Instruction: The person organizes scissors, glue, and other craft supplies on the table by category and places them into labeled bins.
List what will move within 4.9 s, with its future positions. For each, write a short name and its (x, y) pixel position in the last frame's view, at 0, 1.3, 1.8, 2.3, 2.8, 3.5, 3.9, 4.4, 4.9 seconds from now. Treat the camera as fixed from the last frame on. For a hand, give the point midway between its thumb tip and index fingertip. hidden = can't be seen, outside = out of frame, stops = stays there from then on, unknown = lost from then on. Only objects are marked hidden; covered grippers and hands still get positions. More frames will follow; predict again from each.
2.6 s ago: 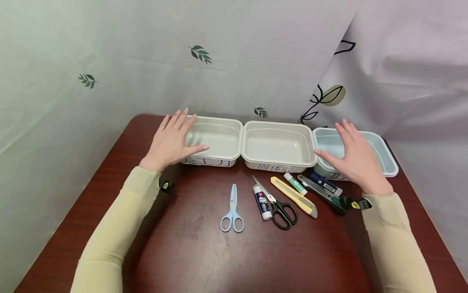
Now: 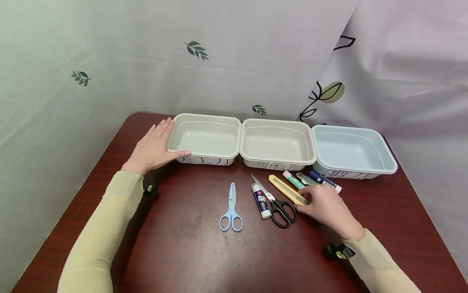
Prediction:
yellow utility knife: (292, 194) (241, 126) (213, 110) (206, 142) (208, 146) stops
right hand: (297, 202) (247, 135) (218, 118) (218, 143) (208, 136) (224, 114) (249, 126) (276, 143) (302, 156)

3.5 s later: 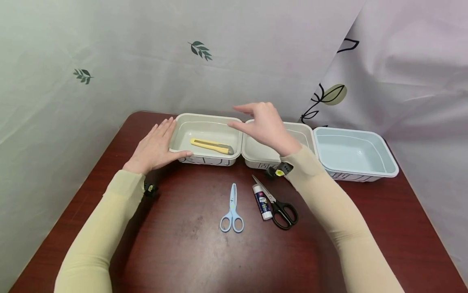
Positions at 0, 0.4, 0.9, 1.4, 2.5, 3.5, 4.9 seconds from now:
right hand: (227, 115) (252, 127) (279, 144) (305, 158) (330, 193) (334, 204) (327, 205)

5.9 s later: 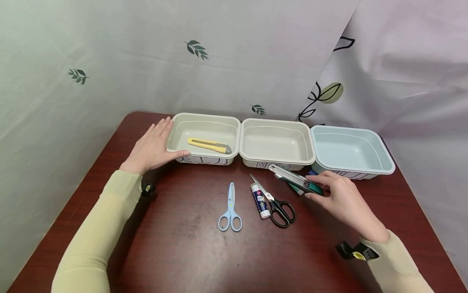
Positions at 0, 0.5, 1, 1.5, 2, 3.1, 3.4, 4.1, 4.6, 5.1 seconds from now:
green and black utility knife: (297, 181) (278, 166) (259, 146) (240, 126) (220, 113) (212, 136) stops
right hand: (305, 188) (285, 172) (267, 151) (247, 132) (227, 119) (214, 133) (214, 130) (212, 124) (226, 125) (241, 132)

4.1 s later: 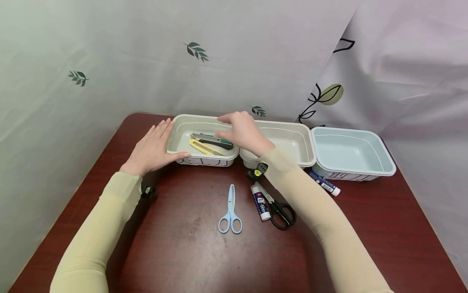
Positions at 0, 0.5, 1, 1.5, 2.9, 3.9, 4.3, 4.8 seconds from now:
right hand: (212, 125) (226, 126) (241, 134) (252, 152) (255, 204) (255, 203) (255, 202) (254, 197)

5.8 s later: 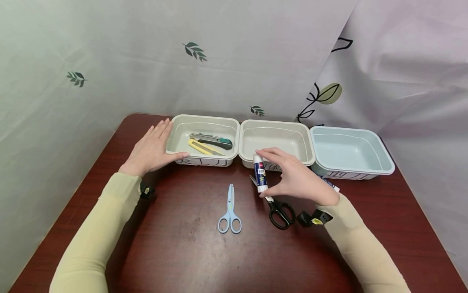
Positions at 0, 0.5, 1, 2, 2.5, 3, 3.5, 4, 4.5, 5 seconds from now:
blue glue stick with white ends: (260, 173) (261, 157) (261, 134) (259, 121) (258, 141) (257, 144) (248, 147) stops
right hand: (255, 174) (257, 157) (258, 133) (256, 119) (254, 137) (254, 138) (256, 132) (262, 126) (268, 127) (278, 137)

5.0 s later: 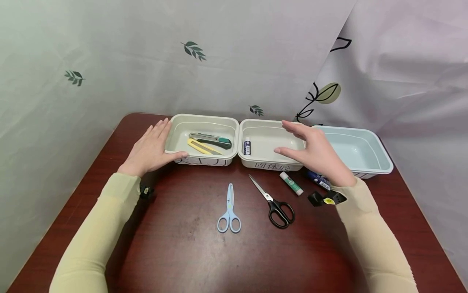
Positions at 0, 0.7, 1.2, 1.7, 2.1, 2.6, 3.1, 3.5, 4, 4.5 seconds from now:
right hand: (277, 136) (289, 151) (292, 165) (292, 178) (291, 183) (290, 182) stops

